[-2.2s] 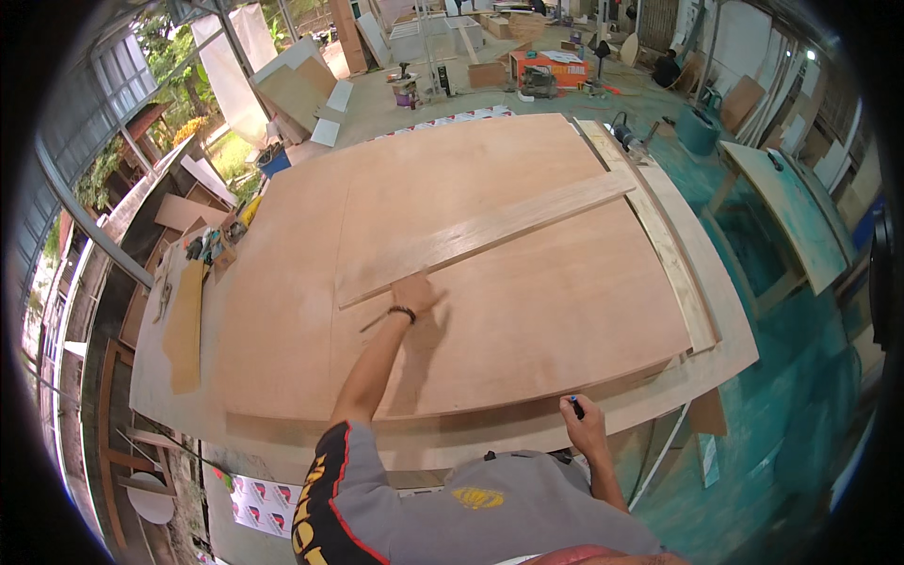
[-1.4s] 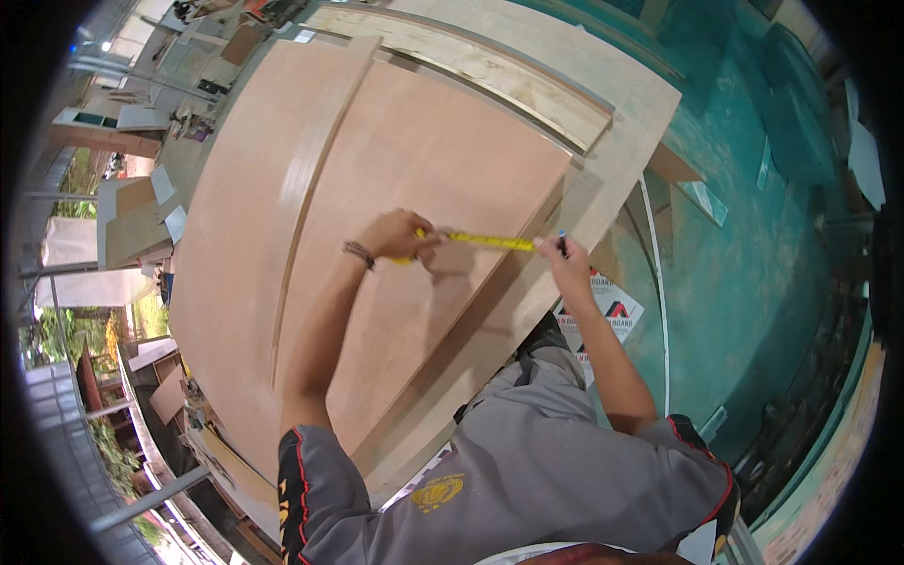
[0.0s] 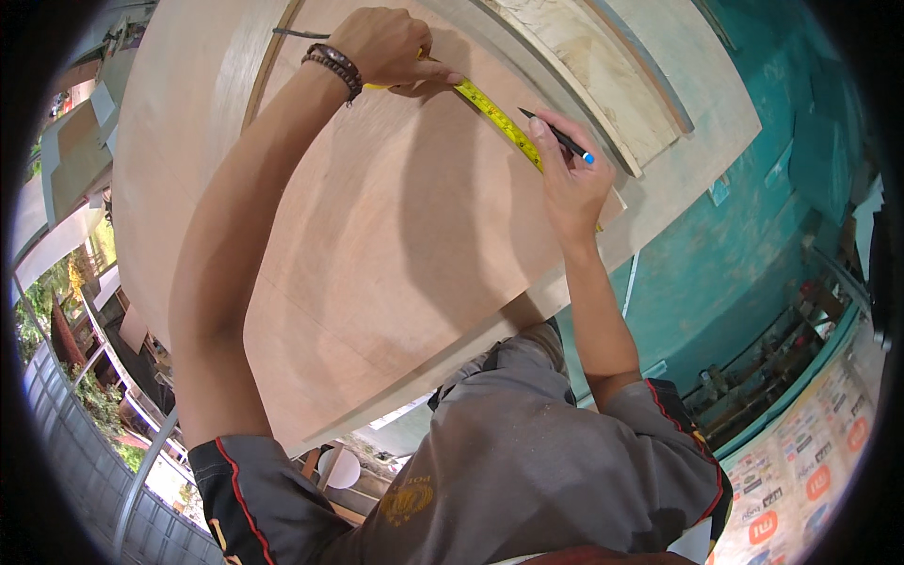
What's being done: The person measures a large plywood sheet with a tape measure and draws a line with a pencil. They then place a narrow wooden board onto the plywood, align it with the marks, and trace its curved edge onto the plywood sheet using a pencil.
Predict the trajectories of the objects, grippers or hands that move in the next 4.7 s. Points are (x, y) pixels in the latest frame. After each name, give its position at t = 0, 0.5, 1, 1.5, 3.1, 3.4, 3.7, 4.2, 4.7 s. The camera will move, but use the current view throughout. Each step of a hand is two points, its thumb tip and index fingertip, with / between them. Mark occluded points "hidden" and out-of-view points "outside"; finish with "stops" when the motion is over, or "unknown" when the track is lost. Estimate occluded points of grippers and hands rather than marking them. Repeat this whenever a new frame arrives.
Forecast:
yellow tape measure: (393, 73) (390, 77) (389, 80) (387, 82) (289, 309) (257, 351) (251, 335) (257, 322) (255, 331)
black pencil with blue end: (557, 134) (548, 129) (546, 127) (548, 128) (479, 328) (368, 385) (345, 383) (324, 375) (297, 355)
left hand: (447, 72)/(403, 62) (447, 79)/(393, 68) (446, 79)/(390, 68) (448, 80)/(390, 69) (335, 299)/(306, 293) (279, 346)/(260, 340) (268, 337)/(249, 327) (272, 324)/(253, 313) (273, 335)/(253, 322)
right hand: (536, 126)/(539, 116) (521, 115)/(526, 115) (523, 113)/(528, 114) (524, 114)/(528, 115) (465, 334)/(460, 323) (363, 389)/(355, 382) (338, 385)/(333, 378) (313, 373)/(313, 361) (285, 352)/(290, 346)

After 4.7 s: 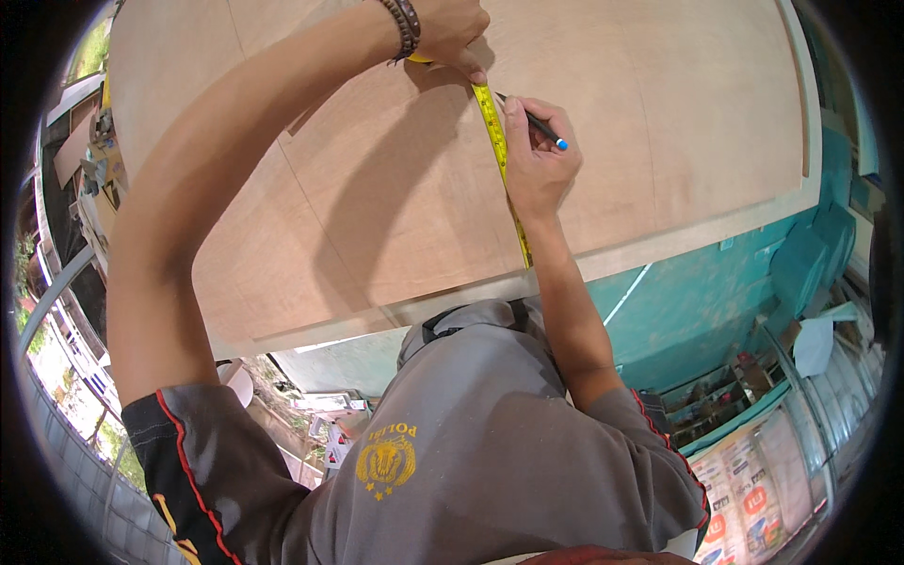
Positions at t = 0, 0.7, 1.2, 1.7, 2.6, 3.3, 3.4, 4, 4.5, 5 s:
yellow tape measure: (425, 56) (418, 41) (419, 40) (419, 40) (425, 43) (275, 245) (258, 295) (172, 304) (165, 238) (170, 239)
black pencil with blue end: (533, 121) (539, 164) (534, 159) (533, 160) (531, 161) (489, 241) (462, 267) (268, 333) (224, 313) (214, 303)
left hand: (470, 78)/(432, 43) (471, 67)/(426, 22) (472, 65)/(425, 20) (472, 64)/(426, 20) (473, 66)/(430, 24) (335, 224)/(286, 221) (307, 272)/(267, 271) (194, 301)/(175, 293) (184, 246)/(170, 230) (188, 251)/(173, 231)
right hand: (514, 105)/(517, 104) (516, 150)/(523, 148) (514, 146)/(522, 143) (513, 145)/(522, 144) (512, 145)/(520, 143) (471, 243)/(463, 231) (446, 273)/(437, 264) (267, 337)/(260, 335) (223, 319)/(221, 316) (210, 299)/(202, 290)

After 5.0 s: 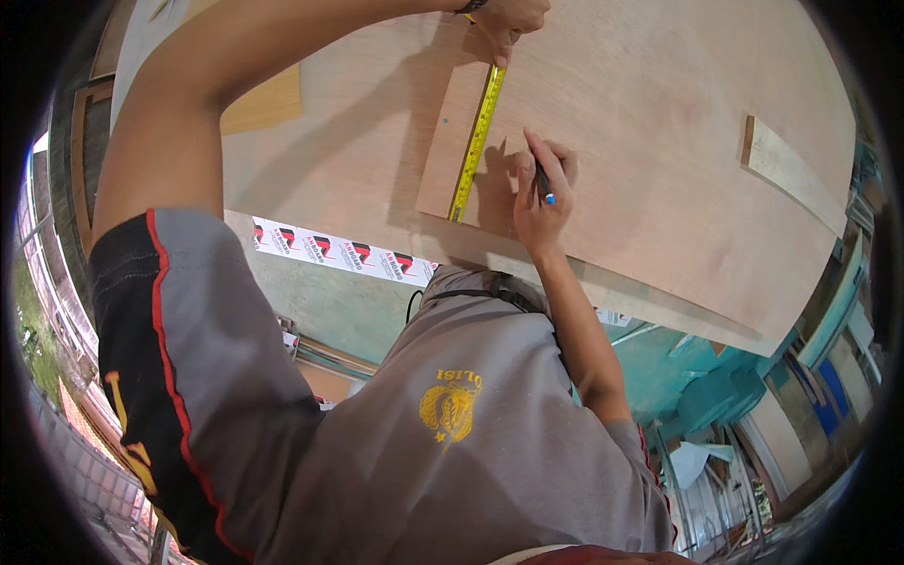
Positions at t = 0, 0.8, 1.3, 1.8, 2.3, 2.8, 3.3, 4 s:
yellow tape measure: (477, 18) (500, 57) (501, 57) (501, 57) (501, 56) outside (341, 134) (321, 166)
black pencil with blue end: (540, 169) (532, 120) (528, 123) (527, 121) (525, 122) (527, 122) (746, 177) (727, 175)
left hand: (495, 63)/(493, 21) (502, 47)/(493, 0) (504, 48)/outside (504, 49)/outside (503, 48)/outside (500, 47)/(494, 5) (354, 155)/(343, 133) (326, 140)/(314, 134)
right hand: (527, 156)/(530, 136) (512, 107)/(517, 106) (509, 107)/(518, 104) (508, 104)/(516, 102) (509, 107)/(517, 103) (511, 107)/(518, 102) (754, 154)/(752, 177) (714, 152)/(735, 185)

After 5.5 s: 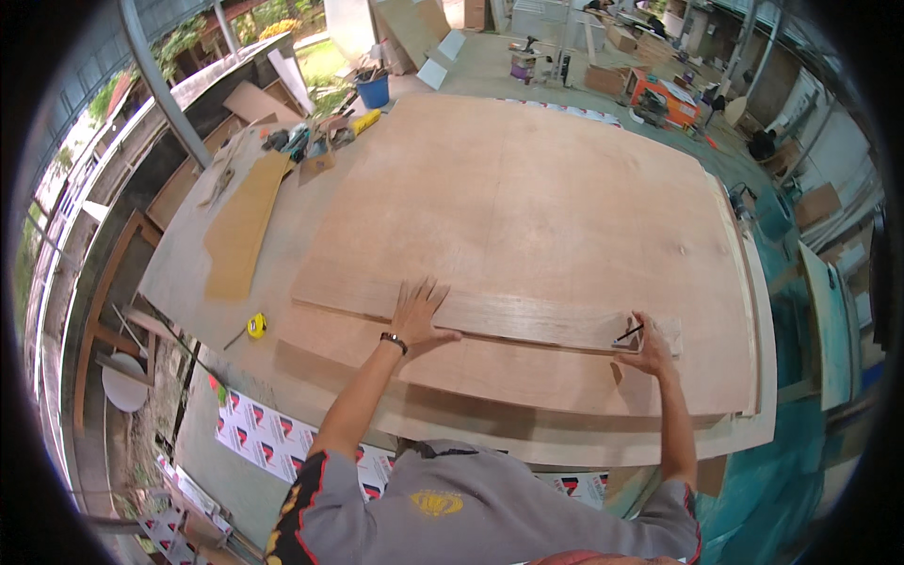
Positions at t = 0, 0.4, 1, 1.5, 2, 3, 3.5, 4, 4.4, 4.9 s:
black pencil with blue end: (629, 333) (574, 316) (582, 319) (572, 313) (565, 310) (554, 303) (484, 282) (485, 284) (487, 283) (497, 289)
long narrow wooden board: (501, 316) (482, 304) (469, 282) (484, 287) (466, 281) (474, 274) (494, 286) (491, 289) (492, 288) (481, 281)
left hand: (459, 339)/(446, 284) (476, 331)/(468, 278) (462, 312)/(455, 257) (453, 301)/(443, 253) (452, 301)/(441, 254) (265, 241)/(263, 238) (295, 246)/(297, 252) (294, 246)/(295, 252) (298, 247)/(297, 253) (306, 255)/(303, 255)
right hand: (620, 353)/(637, 316) (576, 319)/(581, 305) (582, 318)/(586, 311) (556, 322)/(580, 296) (546, 317)/(576, 295) (513, 306)/(553, 269) (465, 298)/(506, 271) (466, 299)/(506, 269) (469, 299)/(510, 274) (478, 299)/(513, 275)

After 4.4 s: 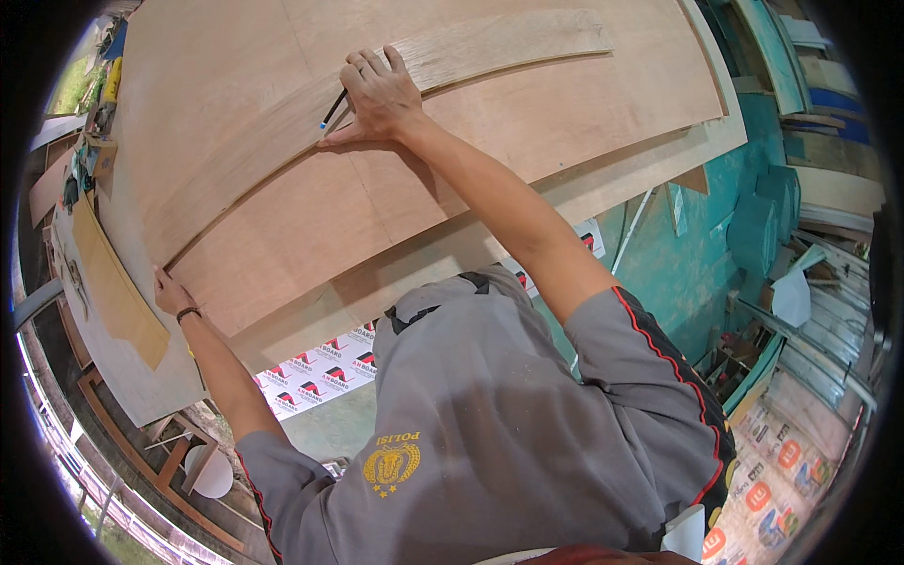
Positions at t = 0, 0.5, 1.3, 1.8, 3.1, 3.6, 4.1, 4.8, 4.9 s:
black pencil with blue end: (333, 109) (350, 104) (355, 99) (345, 103) (338, 111) (343, 109) (353, 103) stops
long narrow wooden board: (346, 105) (331, 106) (308, 117) (311, 117) (346, 103) (348, 100) (307, 120) stops
right hand: (328, 141)/(353, 78) (337, 132)/(358, 76) (342, 127)/(364, 72) (340, 132)/(358, 74) (327, 145)/(350, 77) (329, 144)/(347, 75) (339, 131)/(362, 75) stops

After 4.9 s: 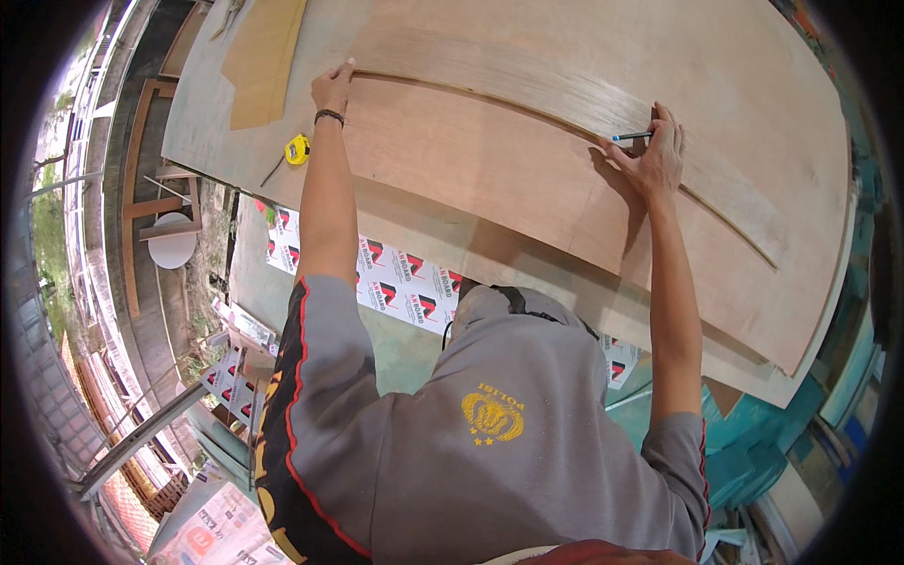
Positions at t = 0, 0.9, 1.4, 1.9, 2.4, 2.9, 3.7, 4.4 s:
black pencil with blue end: (633, 136) (368, 87) (369, 76) (558, 128) (714, 223) (737, 239) (791, 284) (816, 334)
long narrow wooden board: (582, 99) (539, 83) (545, 86) (581, 105) (601, 118) (603, 111) (721, 193) (771, 241)
left hand: (351, 60)/(346, 68) (371, 61)/(367, 60) (371, 61)/(371, 56) (359, 63)/(359, 52) (350, 61)/(348, 52) (339, 63)/(340, 56) (485, 79)/(471, 75) (569, 120)/(546, 107)
right hand: (608, 136)/(650, 122) (362, 90)/(356, 82) (372, 84)/(368, 78) (548, 129)/(551, 126) (706, 216)/(706, 210) (730, 220)/(732, 214) (782, 270)/(791, 279) (817, 317)/(816, 331)

